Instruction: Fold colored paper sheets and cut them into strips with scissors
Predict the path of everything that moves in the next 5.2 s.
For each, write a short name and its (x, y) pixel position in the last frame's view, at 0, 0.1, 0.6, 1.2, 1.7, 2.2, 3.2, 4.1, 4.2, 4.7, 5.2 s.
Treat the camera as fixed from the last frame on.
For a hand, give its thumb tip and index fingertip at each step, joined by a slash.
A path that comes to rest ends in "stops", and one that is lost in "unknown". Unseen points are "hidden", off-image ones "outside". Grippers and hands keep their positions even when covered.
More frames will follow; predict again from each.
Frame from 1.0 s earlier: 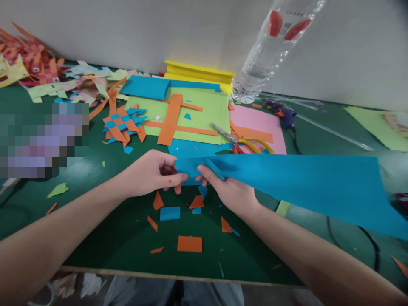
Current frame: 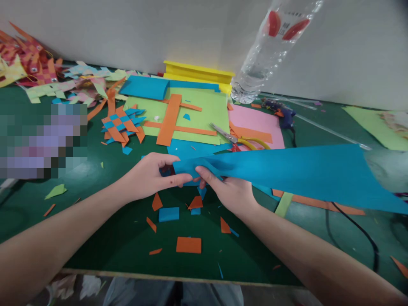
long blue paper sheet: (261, 169) (262, 166) (236, 153) (228, 154) (214, 158) (196, 171) (206, 133) (180, 155) (182, 159) (179, 168) (175, 167)
left hand: (193, 176)/(182, 183) (195, 179)/(185, 187) (194, 187)/(172, 195) (191, 191)/(167, 201) (178, 193)/(151, 201) (163, 216)/(134, 215) (164, 143)/(150, 153) (162, 142)/(163, 133) (176, 156)/(180, 148) (186, 173)/(195, 162) (183, 175)/(192, 166)
right hand: (195, 166)/(201, 188) (195, 166)/(199, 187) (196, 166)/(204, 184) (203, 159)/(216, 182) (215, 149)/(223, 167) (218, 146)/(228, 160) (248, 123)/(248, 140) (219, 142)/(215, 143) (215, 144)/(208, 144) (229, 138)/(221, 135) (244, 150)/(243, 142)

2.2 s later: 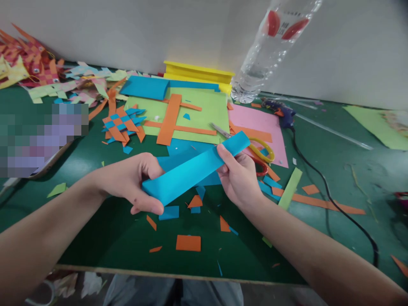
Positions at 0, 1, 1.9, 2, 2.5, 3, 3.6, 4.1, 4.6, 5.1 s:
long blue paper sheet: (196, 169) (206, 132) (181, 154) (182, 157) (180, 167) (176, 166) (183, 167) (182, 167) stops
left hand: (164, 213)/(135, 212) (165, 142)/(151, 152) (163, 141)/(164, 132) (176, 155)/(180, 147) (186, 172)/(195, 161) (183, 174)/(192, 165) (183, 170)/(194, 162) (183, 170)/(195, 162) (185, 172)/(193, 159) (178, 165)/(193, 158)
right hand: (218, 145)/(228, 158) (247, 123)/(248, 139) (219, 141)/(215, 142) (215, 143)/(208, 143) (228, 137)/(221, 134) (244, 149)/(243, 141) (211, 200)/(200, 174) (227, 183)/(218, 170) (243, 153)/(243, 144) (241, 154)/(243, 142)

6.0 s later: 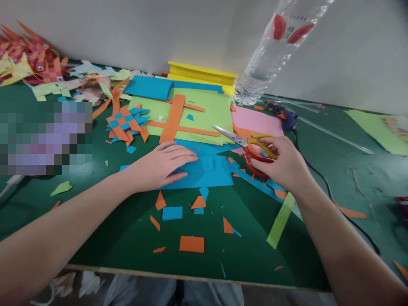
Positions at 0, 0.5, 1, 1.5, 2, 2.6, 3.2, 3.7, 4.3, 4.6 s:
long blue paper sheet: (184, 167) (179, 162) (182, 164) (180, 174) stops
red and yellow scissors: (242, 142) (240, 154) (241, 165) (238, 171) (239, 171) (239, 169) (239, 170) (240, 170) (234, 171) (235, 171)
left hand: (189, 174)/(198, 161) (185, 165)/(191, 154) (184, 163)/(191, 153) (184, 168)/(196, 162) stops
right hand: (249, 158)/(255, 143) (243, 171)/(246, 151) (251, 180)/(246, 162) (252, 181)/(241, 161) (252, 179)/(241, 159) (253, 176)/(243, 158) (255, 177)/(243, 159) (254, 178)/(242, 159) (249, 182)/(238, 164) (249, 181)/(239, 166)

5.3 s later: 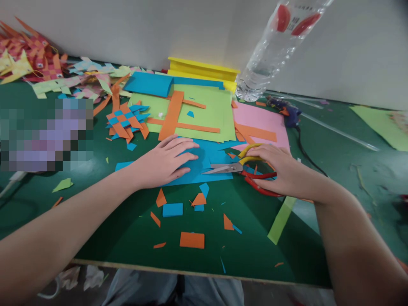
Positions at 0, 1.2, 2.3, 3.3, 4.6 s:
left hand: (190, 170)/(195, 159) (192, 175)/(208, 163) (192, 176)/(208, 158) (182, 165)/(196, 159) (187, 164)/(201, 159)
right hand: (252, 178)/(243, 163) (250, 182)/(239, 164) (245, 183)/(234, 162) (245, 182)/(237, 163) (250, 174)/(237, 160)

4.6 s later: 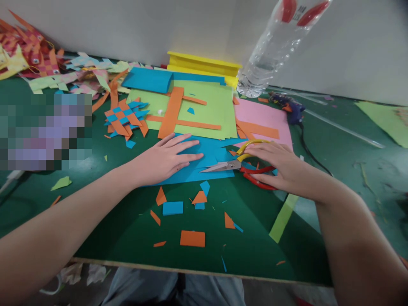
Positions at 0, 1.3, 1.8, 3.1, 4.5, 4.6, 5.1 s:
red and yellow scissors: (235, 164) (226, 169) (225, 170) (227, 169) (222, 171) (222, 171) (218, 173)
right hand: (252, 171)/(239, 157) (241, 180)/(232, 166) (239, 181)/(231, 165) (241, 180)/(235, 165) (238, 181)/(228, 165) (236, 181)/(228, 165) (231, 184)/(226, 168)

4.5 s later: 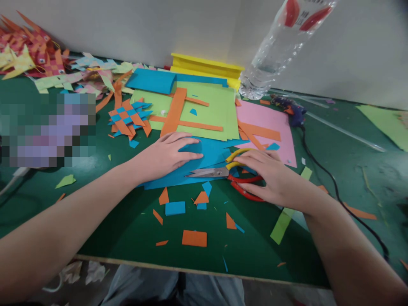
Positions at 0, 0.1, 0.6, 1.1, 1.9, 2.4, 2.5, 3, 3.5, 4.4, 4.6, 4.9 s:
red and yellow scissors: (224, 172) (224, 171) (220, 174) (219, 172) (220, 170) (216, 171) (216, 171) (211, 174) (207, 175) (200, 178) (199, 178) (196, 180)
right hand: (239, 182)/(230, 166) (238, 183)/(230, 166) (233, 185)/(228, 169) (232, 184)/(227, 166) (235, 178)/(227, 162) (230, 181)/(224, 166) (229, 182)/(223, 165) (224, 184)/(219, 170) (221, 186)/(216, 169) (213, 189)/(209, 173) (211, 189)/(207, 173) (209, 190)/(204, 174)

